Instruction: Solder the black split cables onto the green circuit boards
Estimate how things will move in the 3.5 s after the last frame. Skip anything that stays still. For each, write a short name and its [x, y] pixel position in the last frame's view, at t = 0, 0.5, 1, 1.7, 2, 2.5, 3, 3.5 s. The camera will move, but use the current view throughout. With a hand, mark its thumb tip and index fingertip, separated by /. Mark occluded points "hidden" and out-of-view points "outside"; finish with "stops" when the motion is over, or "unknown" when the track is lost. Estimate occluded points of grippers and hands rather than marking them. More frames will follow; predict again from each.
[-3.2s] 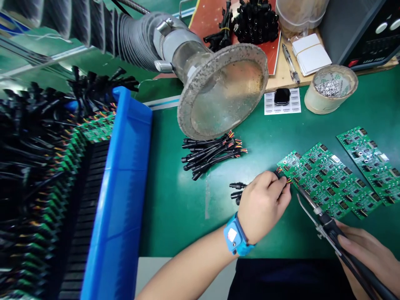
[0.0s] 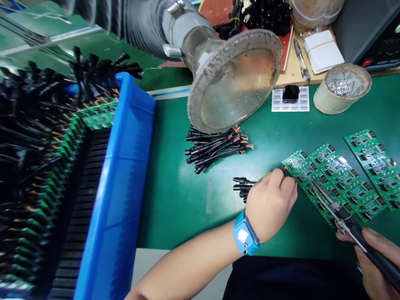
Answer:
soldering iron: [358, 233] hidden hidden [358, 192] [349, 196] [347, 197] [345, 197] [355, 206]
black split cable: hidden hidden [258, 164] [298, 233] [289, 222] [292, 229] [289, 220] [287, 213]
black split cable: hidden hidden [258, 152] [252, 163] stops
left hand: [296, 185]/[291, 186] [236, 158]/[233, 153] [256, 174]/[267, 162] [326, 227]/[310, 221] [324, 226]/[302, 204] [323, 225]/[304, 212] [318, 217]/[301, 198] [313, 202]/[309, 198]

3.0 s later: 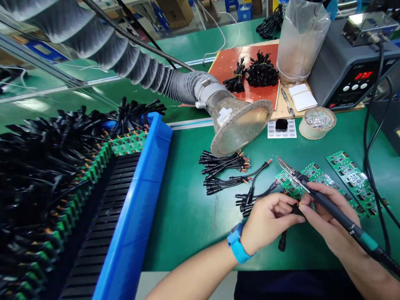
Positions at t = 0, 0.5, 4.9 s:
soldering iron: [326, 203] [333, 209] [342, 256]
black split cable: [286, 227] [284, 220] [290, 207]
left hand: [308, 221]/[295, 208] [301, 207]/[301, 207] [296, 212]/[292, 205]
right hand: [301, 205]/[308, 186] [305, 203]/[315, 189] [348, 273]/[337, 263]

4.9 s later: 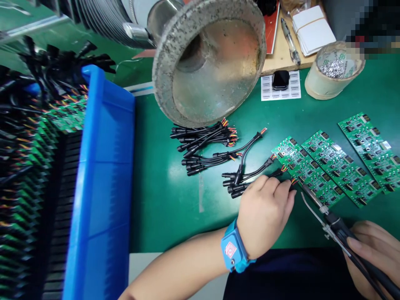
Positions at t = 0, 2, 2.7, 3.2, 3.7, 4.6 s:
soldering iron: [345, 237] [340, 234] [340, 233] [342, 233] [349, 232] [337, 230]
right hand: [348, 252]/[341, 247] [338, 251]/[334, 240] [345, 244]/[336, 236] [350, 244]/[339, 234] [362, 267]/[347, 243] [337, 245]/[331, 234]

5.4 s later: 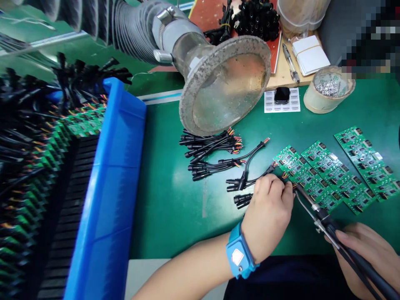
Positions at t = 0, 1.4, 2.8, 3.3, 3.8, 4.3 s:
soldering iron: [336, 236] [350, 209] [339, 202] [327, 214] [356, 221] [349, 250]
black split cable: [292, 190] [275, 186] stops
black split cable: [249, 160] [260, 151] [296, 216] [290, 189] [276, 211] [283, 205]
left hand: [292, 195]/[291, 183] [259, 154]/[261, 148] [314, 212]/[301, 204] [296, 203]/[301, 198] [298, 198]/[289, 186] [292, 204]/[292, 199]
right hand: [336, 247]/[334, 236] [340, 215]/[341, 204] [308, 196]/[319, 179] [314, 205]/[304, 196] [343, 225]/[341, 212] [343, 258]/[346, 255]

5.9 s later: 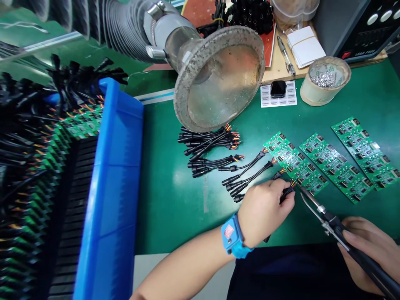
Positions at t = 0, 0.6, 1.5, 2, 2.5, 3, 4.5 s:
soldering iron: [345, 236] [343, 236] [340, 235] [349, 238] [338, 234] [342, 234] [334, 228]
black split cable: [283, 196] [284, 196] [285, 195] [285, 194] [288, 192] [290, 187] [290, 186]

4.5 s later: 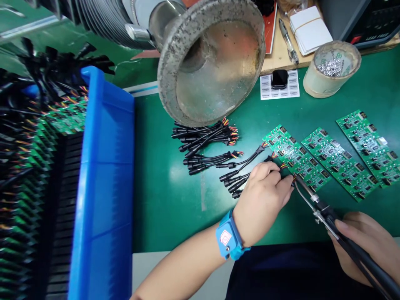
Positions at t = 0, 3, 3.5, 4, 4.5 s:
soldering iron: [338, 227] hidden hidden [355, 193] [344, 195]
black split cable: [291, 183] [293, 248] stops
black split cable: hidden hidden [206, 146] [283, 214] [288, 204]
left hand: [295, 188]/[294, 179] [280, 179]/[277, 170] [214, 147]/[216, 143] [299, 188]/[303, 204] [316, 206]/[307, 203]

